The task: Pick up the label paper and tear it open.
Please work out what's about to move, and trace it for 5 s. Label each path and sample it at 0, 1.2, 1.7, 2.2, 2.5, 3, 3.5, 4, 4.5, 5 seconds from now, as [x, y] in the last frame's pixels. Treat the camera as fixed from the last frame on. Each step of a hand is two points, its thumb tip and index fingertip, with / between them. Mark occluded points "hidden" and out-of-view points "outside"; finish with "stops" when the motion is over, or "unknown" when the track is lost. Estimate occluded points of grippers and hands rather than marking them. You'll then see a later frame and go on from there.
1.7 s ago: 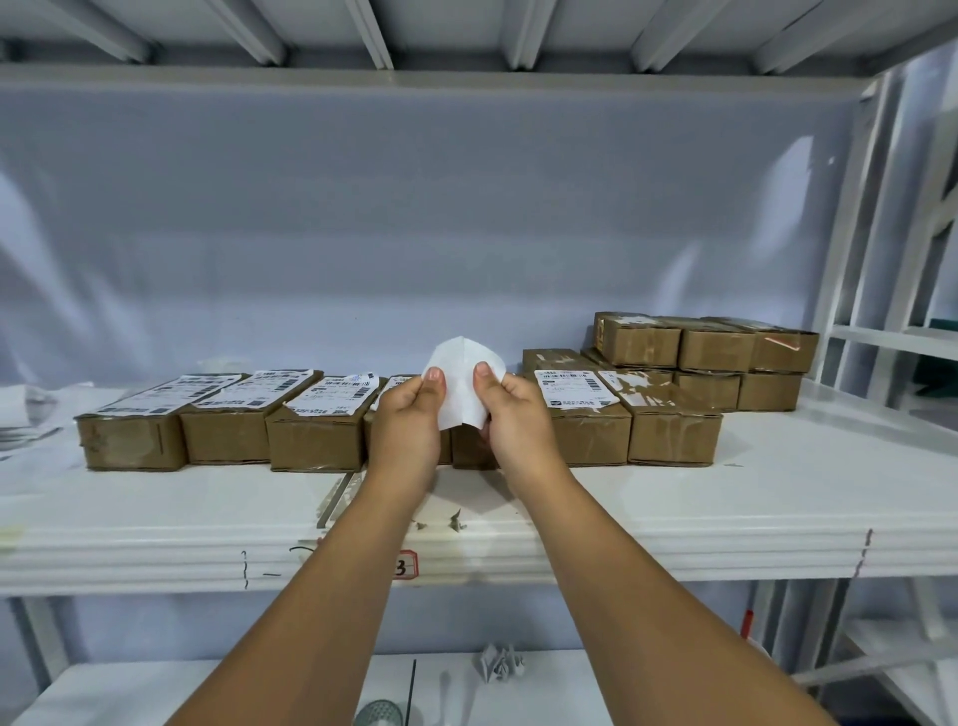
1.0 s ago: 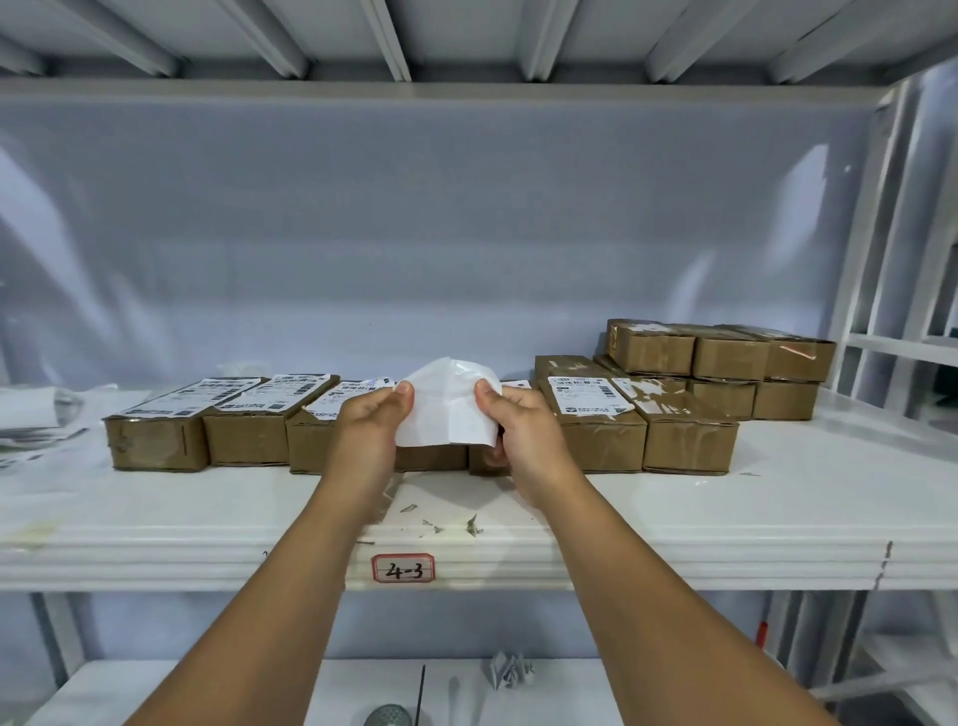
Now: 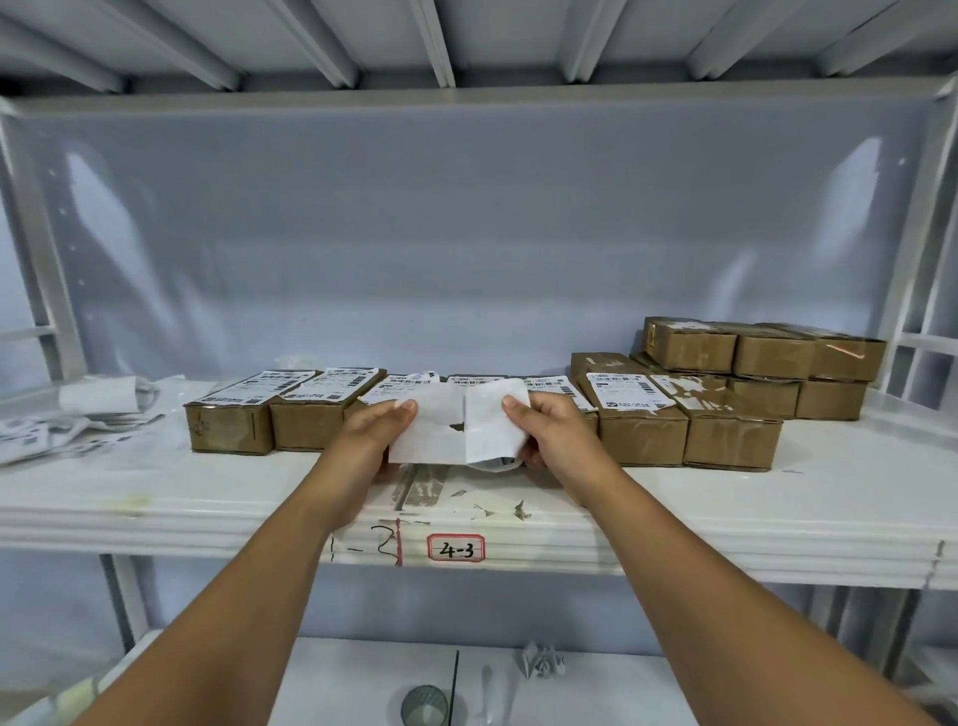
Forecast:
white shipping label: [461, 424] [499, 393] [507, 428] [499, 429] [494, 423] [489, 429] [488, 446] stops
left hand: [416, 408]/[431, 417] [468, 353]/[465, 366] [485, 403]/[483, 406] [473, 398]/[474, 416] [455, 398]/[450, 418] [451, 418]/[474, 387] [494, 407]/[487, 421] [476, 410]/[469, 429] [463, 405]/[457, 428] [465, 402]/[464, 422]
right hand: [500, 398]/[505, 425] [549, 364]/[476, 380] [489, 411]/[492, 401] [493, 401]/[497, 409] [498, 399]/[505, 409] [488, 392]/[490, 425] [479, 418]/[477, 434] [471, 422]/[502, 454] [473, 419]/[495, 454] [480, 416]/[483, 441]

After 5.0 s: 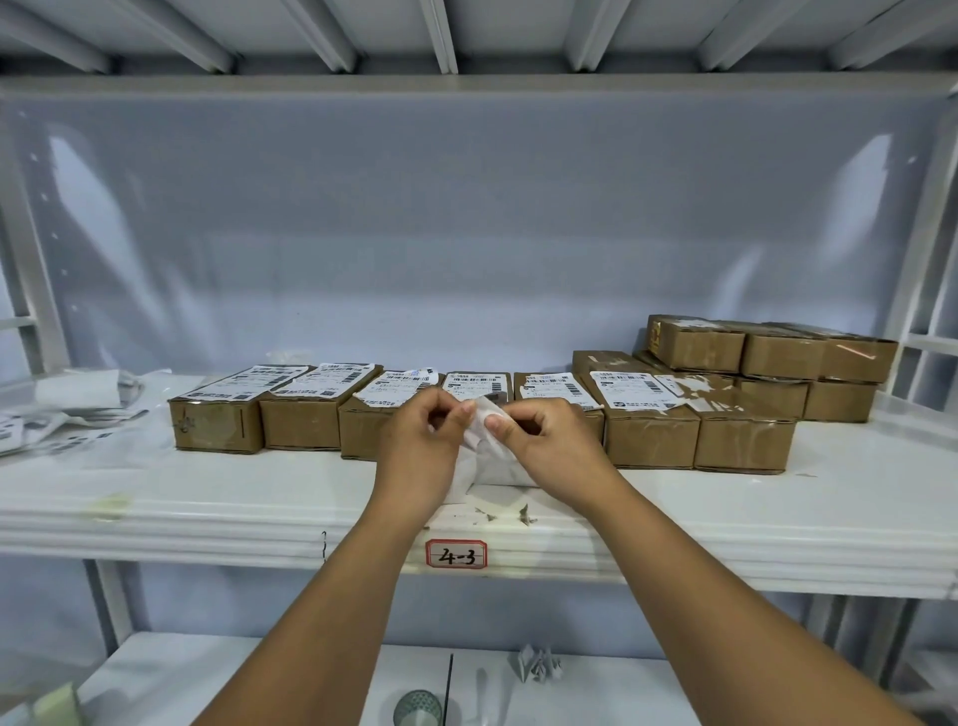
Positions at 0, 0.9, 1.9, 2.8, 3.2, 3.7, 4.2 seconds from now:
white shipping label: [486, 449] [488, 427] [476, 427] [473, 438] [470, 438] [480, 440] [481, 448]
left hand: [467, 400]/[466, 422] [463, 392]/[474, 395] [452, 392]/[459, 404] [446, 384]/[456, 407] [437, 383]/[450, 405] [468, 386]/[470, 398] [458, 389]/[461, 394]
right hand: [482, 415]/[487, 442] [497, 385]/[490, 396] [481, 384]/[481, 396] [474, 399]/[474, 408] [476, 399]/[476, 412] [482, 398]/[464, 380] [465, 401]/[467, 411]

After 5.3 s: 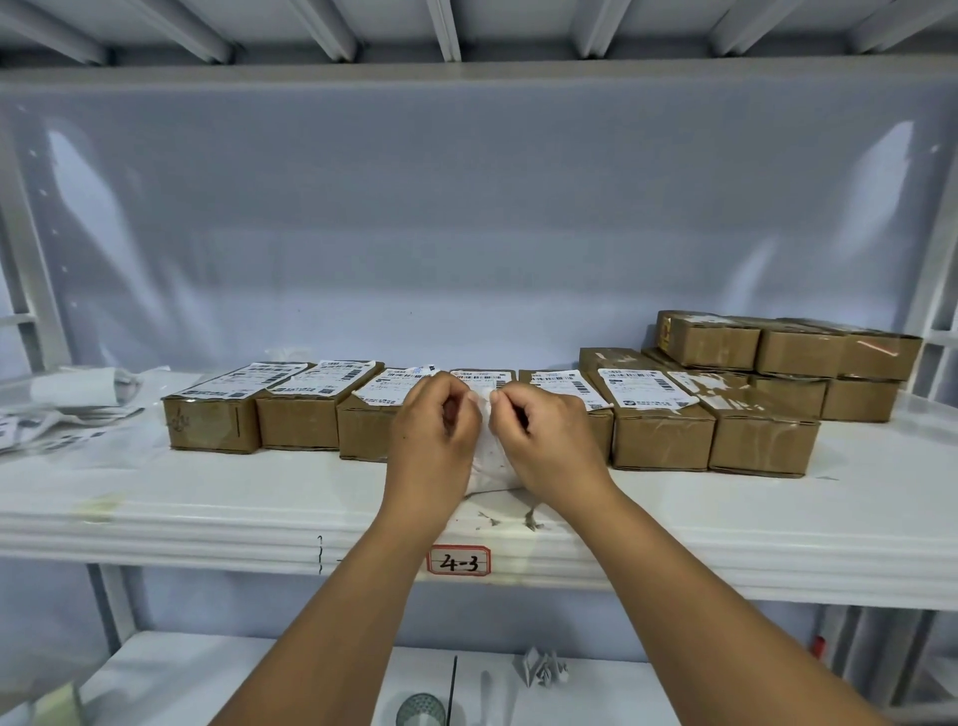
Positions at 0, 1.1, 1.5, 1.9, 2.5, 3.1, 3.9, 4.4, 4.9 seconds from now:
white shipping label: [488, 449] [484, 420] [486, 415] [489, 413] [490, 413] [489, 411] [480, 426] [503, 404] [495, 350]
left hand: [468, 392]/[472, 409] [430, 377]/[441, 398] [418, 378]/[430, 394] [415, 383]/[426, 395] [410, 384]/[422, 394] [404, 389]/[420, 398] [480, 363]/[454, 382] [498, 359]/[463, 356] [474, 320]/[476, 320]
right hand: [494, 393]/[506, 428] [508, 370]/[522, 412] [527, 363]/[535, 405] [537, 359]/[541, 403] [544, 358]/[547, 405] [550, 357]/[548, 399] [511, 378]/[488, 372] [561, 357]/[531, 358] [530, 356]/[540, 318]

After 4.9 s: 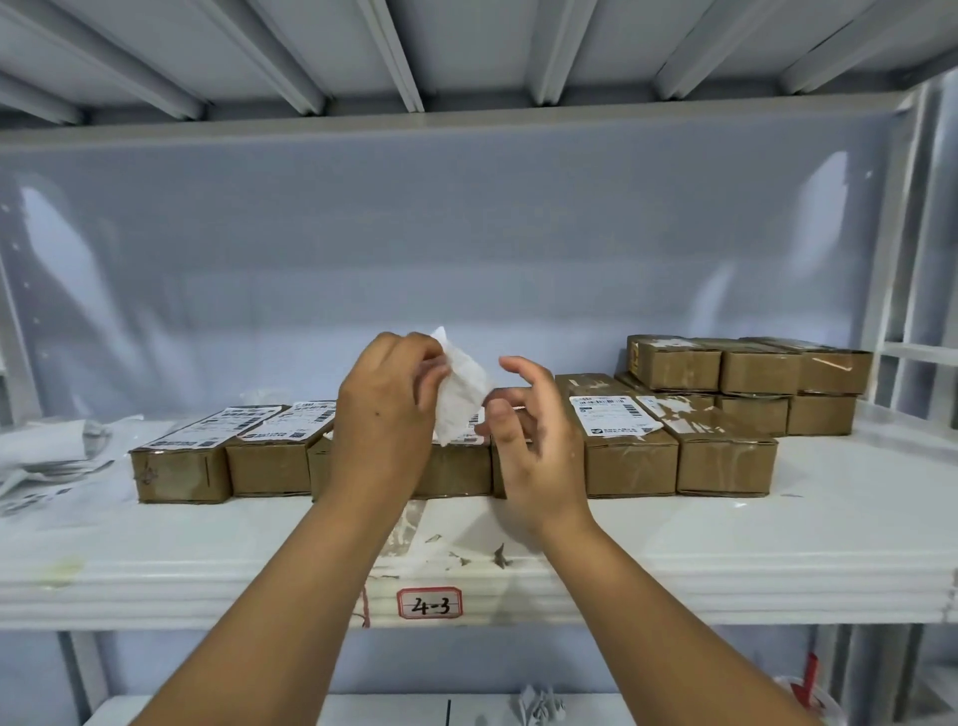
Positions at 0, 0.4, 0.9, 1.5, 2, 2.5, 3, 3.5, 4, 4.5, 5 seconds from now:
white shipping label: [458, 389] [481, 414] [477, 425] [472, 421] [475, 416] [470, 415] [500, 392] [466, 403] [432, 404] [464, 422] [482, 425]
translucent label backing paper: hidden hidden hidden hidden [435, 383] [408, 391] [308, 412] [435, 471] [423, 443] [424, 486] [479, 479]
left hand: [436, 362]/[438, 361] [474, 392]/[478, 402] [471, 390]/[479, 398] [438, 379]/[455, 399] [408, 361]/[425, 375] [378, 355]/[395, 363] [264, 414]/[262, 370] [439, 383]/[435, 404] [388, 372]/[402, 378] [444, 390]/[452, 386] [458, 442]/[482, 437]
right hand: [485, 397]/[497, 357] [489, 394]/[484, 422] [489, 403]/[500, 433] [497, 403]/[505, 429] [511, 391]/[512, 418] [513, 392]/[506, 413] [553, 382]/[541, 410] [515, 391]/[507, 423] [457, 421]/[452, 398] [550, 364]/[487, 399] [495, 404]/[504, 410]

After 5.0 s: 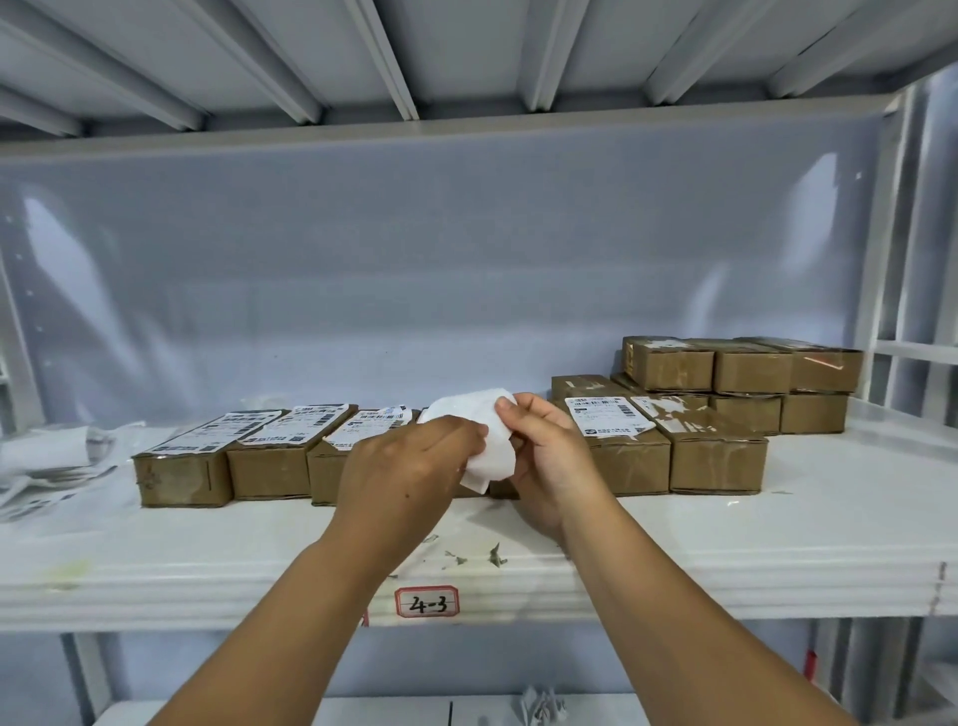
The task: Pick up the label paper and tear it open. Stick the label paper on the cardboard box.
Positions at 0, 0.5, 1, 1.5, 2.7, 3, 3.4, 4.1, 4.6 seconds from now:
white shipping label: [476, 427] [481, 424] [474, 420] [495, 397] [670, 406] [652, 371] [673, 344] [712, 377] [734, 351]
translucent label backing paper: [473, 479] [504, 485] [425, 481] [433, 532] [606, 486] [615, 460] [663, 491] [666, 476] [668, 466]
left hand: [452, 443]/[477, 438] [462, 452]/[493, 461] [418, 479]/[419, 485] [422, 461]/[394, 482] [622, 390]/[650, 345] [599, 367]/[621, 341] [642, 380]/[642, 340] [599, 362]/[645, 377] [696, 362]/[705, 364]
right hand: [490, 406]/[497, 411] [513, 394]/[515, 401] [504, 398]/[505, 407] [522, 374]/[506, 376] [709, 453]/[684, 420] [680, 441]/[670, 423] [680, 369]/[683, 366] [758, 386]/[712, 362] [743, 369]/[722, 317]

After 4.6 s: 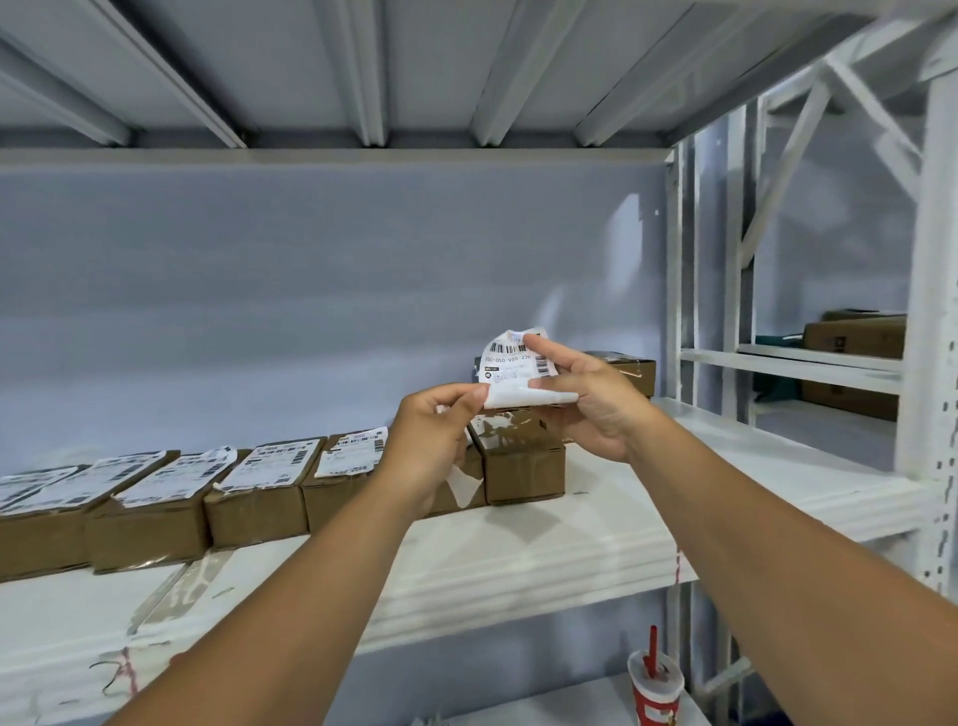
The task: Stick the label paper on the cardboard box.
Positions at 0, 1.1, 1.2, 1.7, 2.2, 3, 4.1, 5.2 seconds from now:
white shipping label: [518, 373] [513, 406] [514, 407] [512, 414] [513, 414] [508, 419] [517, 434] [512, 441]
left hand: [482, 386]/[494, 386] [489, 431]/[504, 420] [494, 431]/[505, 422] [477, 452]/[507, 425] [473, 455]/[505, 429] [480, 458]/[512, 426] [488, 458]/[518, 446] [489, 454]/[522, 437]
right hand: [528, 388]/[514, 341] [538, 431]/[515, 388] [533, 431]/[513, 389] [529, 438]/[514, 387] [523, 437]/[513, 385] [510, 440]/[495, 411] [531, 429]/[511, 419] [497, 436]/[480, 429]

